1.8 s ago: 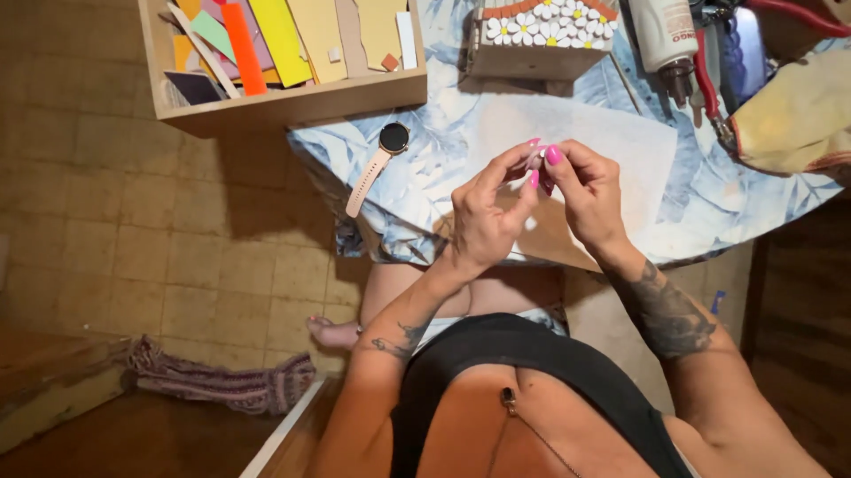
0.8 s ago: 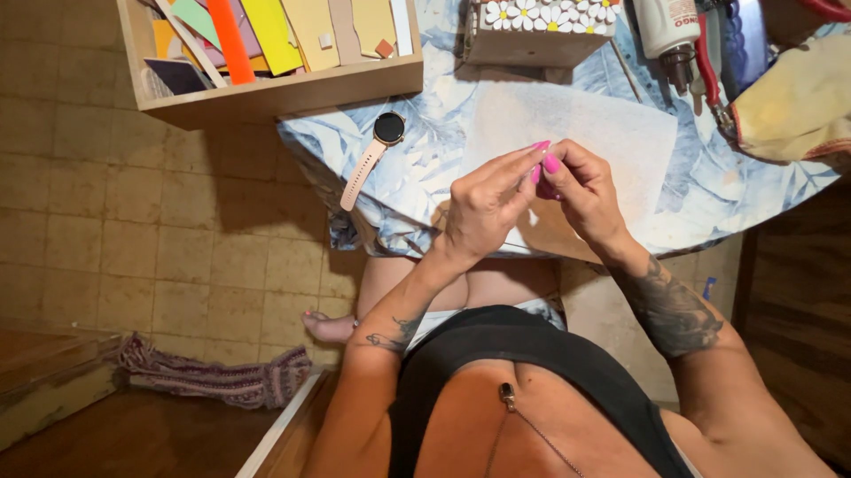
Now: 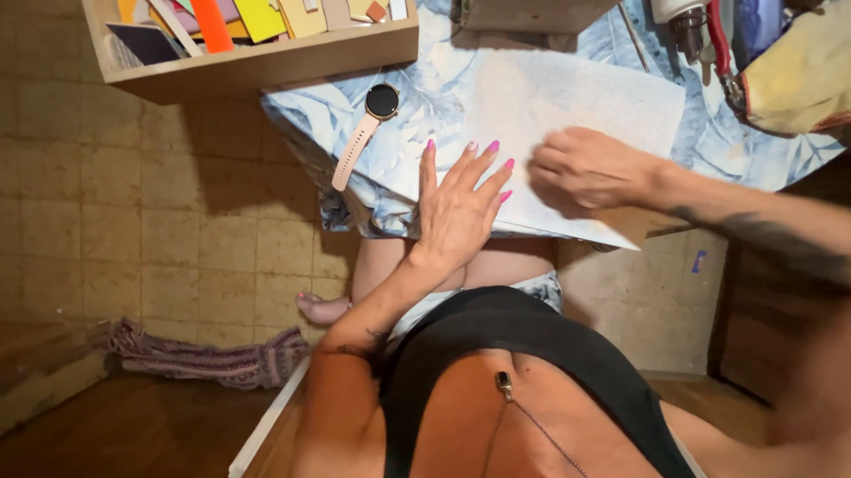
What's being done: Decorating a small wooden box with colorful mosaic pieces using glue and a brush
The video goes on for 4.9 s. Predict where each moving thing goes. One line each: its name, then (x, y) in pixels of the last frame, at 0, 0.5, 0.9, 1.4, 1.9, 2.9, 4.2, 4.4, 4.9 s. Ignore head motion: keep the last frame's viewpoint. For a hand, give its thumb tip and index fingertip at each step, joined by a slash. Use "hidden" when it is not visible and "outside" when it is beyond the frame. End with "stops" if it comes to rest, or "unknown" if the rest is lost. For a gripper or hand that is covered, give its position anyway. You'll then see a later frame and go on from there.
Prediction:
small white mosaic tile: hidden (541, 158) (538, 164) hidden hidden (558, 159) (545, 157) (544, 161) (541, 165)
left hand: (508, 192)/(511, 168) (532, 178)/(539, 145) (531, 175)/(543, 154) (533, 178)/(533, 154) (502, 194)/(513, 172) (549, 169)/(562, 146) (536, 181)/(541, 151) (537, 177)/(546, 153) (537, 181)/(542, 161)
right hand: (538, 178)/(545, 168) (549, 165)/(551, 175) (543, 161)/(543, 179) (551, 167)/(555, 175) (513, 101)/(530, 116) (568, 159)/(554, 174) (550, 159)/(544, 179) (548, 159)/(543, 189) (543, 163)/(534, 191)

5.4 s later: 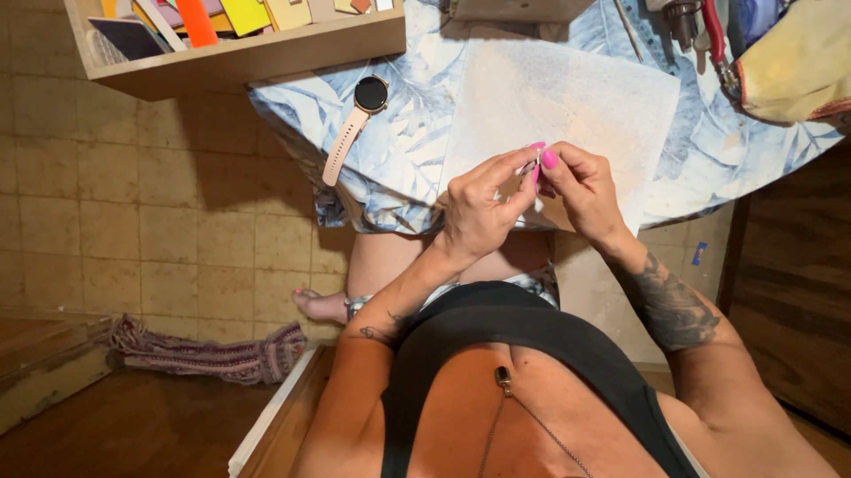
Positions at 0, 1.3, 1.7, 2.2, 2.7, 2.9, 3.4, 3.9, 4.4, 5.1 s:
small white mosaic tile: (539, 157) (590, 142) (620, 101) (622, 71) (633, 51) (639, 62) (643, 68) (643, 71) (644, 71) (619, 107)
white glue bottle with brown nozzle: (678, 19) (678, 19) (678, 19) outside outside outside outside outside (821, 2) outside
left hand: (533, 172)/(540, 151) (587, 151)/(587, 136) (618, 105)/(623, 98) (626, 79)/(616, 58) (638, 62)/(628, 41) (649, 68)/(633, 53) (647, 78)/(640, 58) (647, 84)/(637, 65) (650, 84)/(644, 63) (612, 99)/(608, 112)
right hand: (544, 152)/(535, 180) (601, 140)/(592, 127) (634, 101)/(627, 82) outside outside outside (818, 18)/outside (818, 32)/outside (817, 45)/outside outside

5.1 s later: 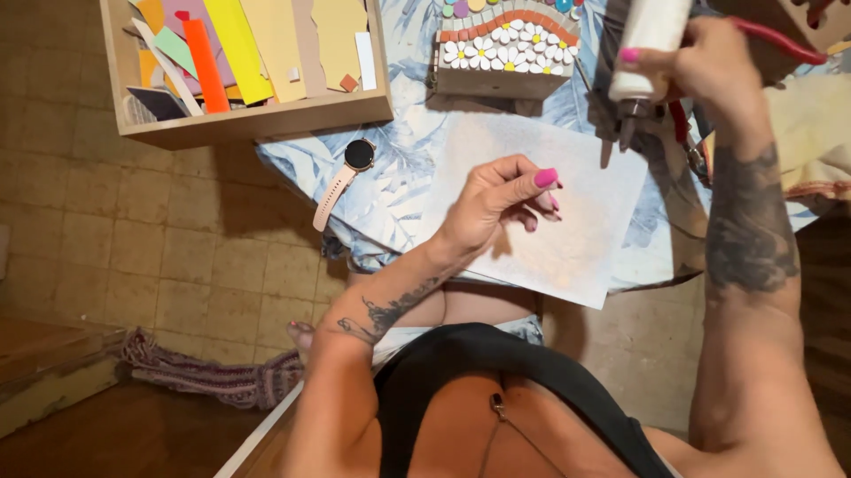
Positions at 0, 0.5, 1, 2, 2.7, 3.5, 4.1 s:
small white mosaic tile: (555, 185) (562, 152) (578, 148) (565, 57) (550, 61) stops
white glue bottle with brown nozzle: (652, 40) (634, 7) stops
left hand: (547, 178)/(547, 188) (551, 151)/(549, 166) (570, 149)/(563, 165) (565, 188)/(529, 159) (561, 186)/(521, 164) (564, 181)/(523, 163) (564, 179)/(524, 161)
right hand: (631, 58)/(659, 32) (578, 140)/(585, 125) (581, 149)/(586, 135) (571, 58)/(575, 47) (559, 61)/(557, 51) stops

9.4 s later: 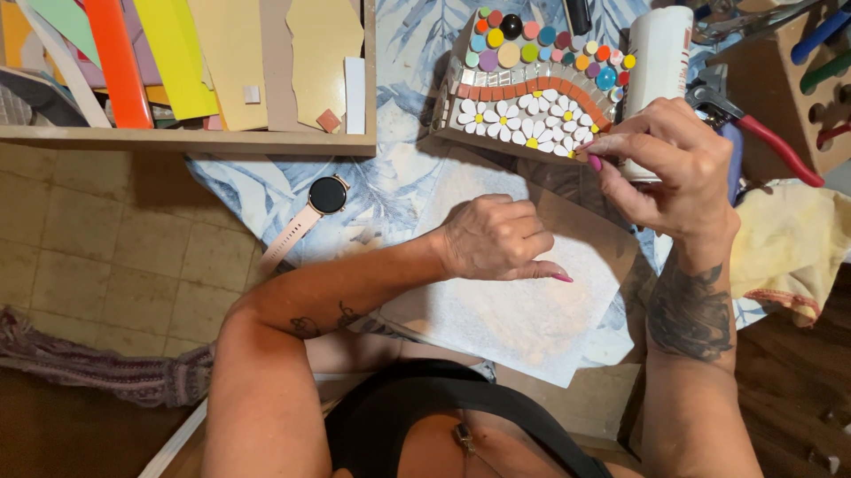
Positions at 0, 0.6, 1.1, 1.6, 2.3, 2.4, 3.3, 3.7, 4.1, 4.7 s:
thin wooden stick: hidden hidden (620, 104) (620, 104) (617, 96) (617, 93) (815, 90) (731, 107) (750, 101) (783, 129)
left hand: (569, 279)/(525, 248) (569, 278)/(525, 248) (577, 252)/(541, 250) (579, 282)/(538, 250) (575, 278)/(530, 250) (574, 277)/(529, 250) (574, 261)/(530, 247) (573, 258)/(530, 245) (568, 252)/(541, 235) (557, 227)/(558, 187)
right hand: (596, 150)/(589, 149) (609, 148)/(603, 145) (736, 97)/(708, 146) (566, 190)/(589, 185) (593, 160)/(599, 158) (593, 159)/(599, 158) (788, 123)/(752, 107) (739, 90)/(702, 108) (717, 100)/(690, 109) (685, 134)/(667, 134)

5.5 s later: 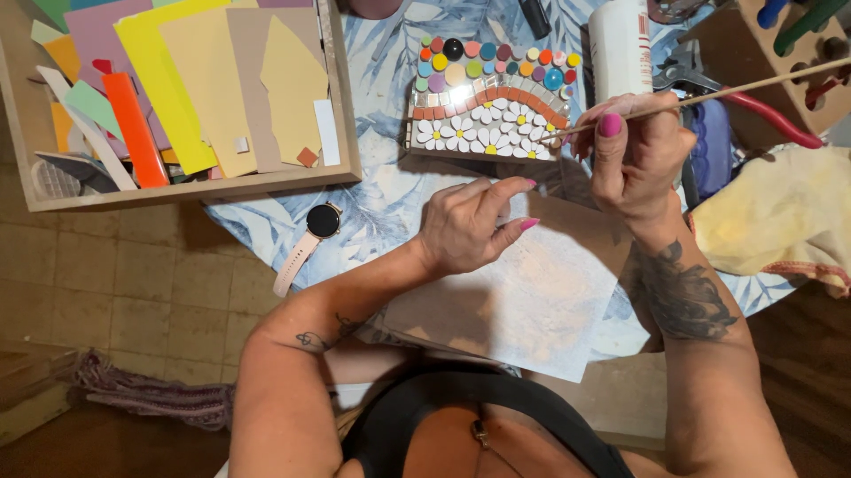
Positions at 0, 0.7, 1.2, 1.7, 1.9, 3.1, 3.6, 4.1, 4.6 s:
thin wooden stick: (694, 100) (693, 108) (695, 112) (696, 108) (697, 111) (586, 77) stops
left hand: (532, 219)/(526, 180) (533, 221)/(526, 182) (534, 220)/(527, 181) (534, 221)/(528, 183) (533, 220)/(528, 184) (531, 219)/(530, 196) stops
right hand: (608, 116)/(605, 115) (611, 118)/(603, 119) (607, 124)/(606, 125) (617, 120)/(616, 123) (620, 121)/(618, 124) (580, 140)/(596, 155) stops

